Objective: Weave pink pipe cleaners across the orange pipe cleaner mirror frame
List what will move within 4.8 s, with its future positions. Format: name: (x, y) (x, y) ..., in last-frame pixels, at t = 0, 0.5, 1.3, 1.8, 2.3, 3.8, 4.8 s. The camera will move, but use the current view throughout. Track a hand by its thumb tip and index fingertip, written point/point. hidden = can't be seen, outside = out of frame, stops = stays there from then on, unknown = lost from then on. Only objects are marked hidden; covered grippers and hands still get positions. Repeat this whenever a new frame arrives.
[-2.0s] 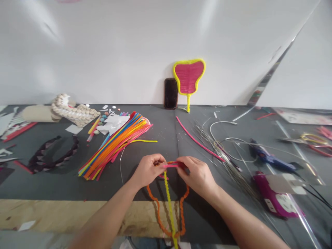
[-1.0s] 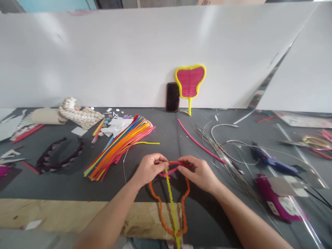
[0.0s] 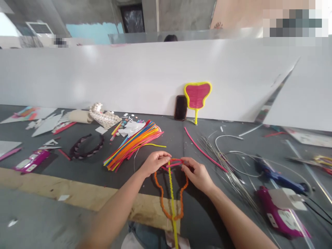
orange pipe cleaner frame with yellow handle: (172, 191) (179, 183) (179, 183) (179, 183) (179, 183) (179, 185) (175, 193)
short folded pink pipe cleaner: (174, 165) (179, 159) (179, 159) (179, 159) (179, 159) (183, 155) (178, 162)
left hand: (171, 157)/(171, 157) (151, 154)/(153, 143) (132, 142)/(131, 144) (133, 144)/(130, 138) (159, 150)/(159, 142) (173, 159)/(173, 159) (176, 166)/(176, 163)
right hand: (184, 165)/(181, 160) (196, 155)/(194, 154) (193, 158)/(188, 156) (193, 158)/(188, 157) (202, 153)/(197, 150) (189, 158)/(187, 157) (185, 164)/(182, 163)

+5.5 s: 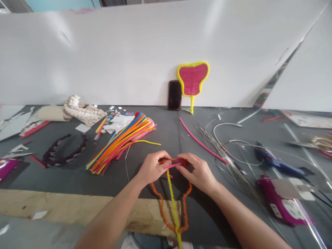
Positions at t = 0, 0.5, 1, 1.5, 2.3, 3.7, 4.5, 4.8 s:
short folded pink pipe cleaner: (174, 165) (175, 165) (176, 173) (177, 169) (176, 174) (174, 169) (174, 165) (176, 165)
right hand: (179, 166)/(177, 158) (184, 155)/(179, 160) (180, 164)/(183, 170) (183, 159)/(186, 167) (182, 165)/(177, 166) (180, 168)/(177, 158) (180, 166)/(178, 165) (180, 165)/(179, 163)

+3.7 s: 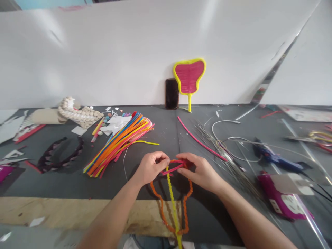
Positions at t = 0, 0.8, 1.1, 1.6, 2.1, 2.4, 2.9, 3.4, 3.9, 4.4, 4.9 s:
orange pipe cleaner frame with yellow handle: (172, 198) (174, 199) (175, 198) (165, 189) (146, 197) (163, 192) (171, 194) stops
short folded pink pipe cleaner: (173, 169) (173, 165) (175, 165) (147, 149) (149, 151) (173, 151) (176, 158) (182, 154) (182, 153) (177, 170) (177, 172)
left hand: (169, 159)/(170, 164) (170, 157)/(172, 167) (172, 165)/(173, 164) (152, 152)/(150, 150) (151, 153)/(152, 152) (166, 151)/(166, 151) (169, 156)/(170, 157) (170, 157)/(169, 158) (166, 155)/(166, 156) (168, 159)/(167, 158) (165, 156)/(167, 156)
right hand: (180, 168)/(175, 158) (179, 166)/(177, 165) (179, 165)/(178, 163) (192, 149)/(183, 153) (188, 154)/(182, 158) (193, 149)/(185, 150) (180, 161)/(176, 156) (182, 158)/(181, 159) (181, 156)/(180, 157) (183, 157)/(178, 154) (181, 160)/(179, 158)

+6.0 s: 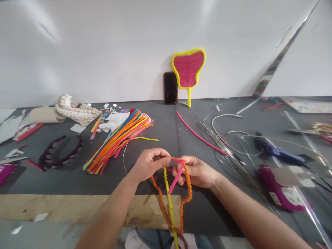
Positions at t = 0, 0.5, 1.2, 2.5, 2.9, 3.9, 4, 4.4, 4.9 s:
short folded pink pipe cleaner: (178, 174) (178, 175) (181, 172) (174, 160) (175, 157) (180, 162) (180, 160) (175, 159) (175, 159)
right hand: (183, 167)/(179, 170) (184, 155)/(184, 159) (182, 156)/(183, 163) (181, 158)/(179, 162) (184, 155)/(181, 159) (178, 161)/(174, 160) (179, 162)/(175, 157) (182, 159)/(178, 162) (181, 153)/(175, 161)

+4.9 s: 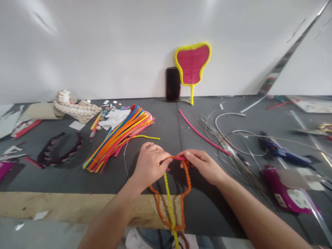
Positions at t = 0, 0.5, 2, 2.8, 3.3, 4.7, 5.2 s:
orange pipe cleaner frame with yellow handle: (169, 194) (168, 194) (169, 195) (176, 189) (180, 182) (176, 183) (176, 186)
short folded pink pipe cleaner: (177, 158) (177, 158) (177, 160) (171, 160) (171, 155) (178, 153) (180, 152)
left hand: (171, 157)/(172, 161) (169, 157)/(170, 162) (171, 158)/(170, 163) (169, 151)/(171, 149) (164, 148)/(166, 154) (164, 148)/(163, 156) (170, 151)/(170, 144)
right hand: (183, 153)/(177, 161) (182, 158)/(182, 163) (182, 158)/(178, 163) (186, 154)/(180, 154) (190, 147)/(187, 147) (185, 155)/(183, 146) (189, 152)/(183, 151)

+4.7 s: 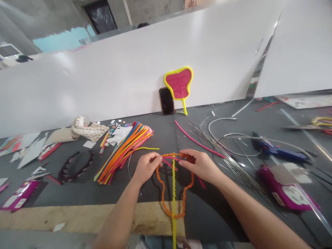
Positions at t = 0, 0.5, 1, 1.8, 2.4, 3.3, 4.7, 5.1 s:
orange pipe cleaner frame with yellow handle: (174, 187) (174, 190) (171, 192) (173, 193) (173, 194) (171, 197) (167, 200) (167, 200)
short folded pink pipe cleaner: (174, 160) (175, 159) (174, 160) (172, 161) (173, 162) (176, 164) (174, 171) (177, 173)
left hand: (161, 156)/(162, 164) (166, 159)/(167, 153) (169, 159)/(171, 160) (169, 163)/(172, 156) (166, 161)/(170, 162) (172, 163)/(173, 165) stops
right hand: (180, 161)/(179, 153) (183, 158)/(179, 158) (181, 161)/(176, 160) (182, 160)/(176, 159) (182, 161)/(177, 160) (177, 162)/(179, 171) (176, 168)/(172, 171) (180, 165)/(175, 167)

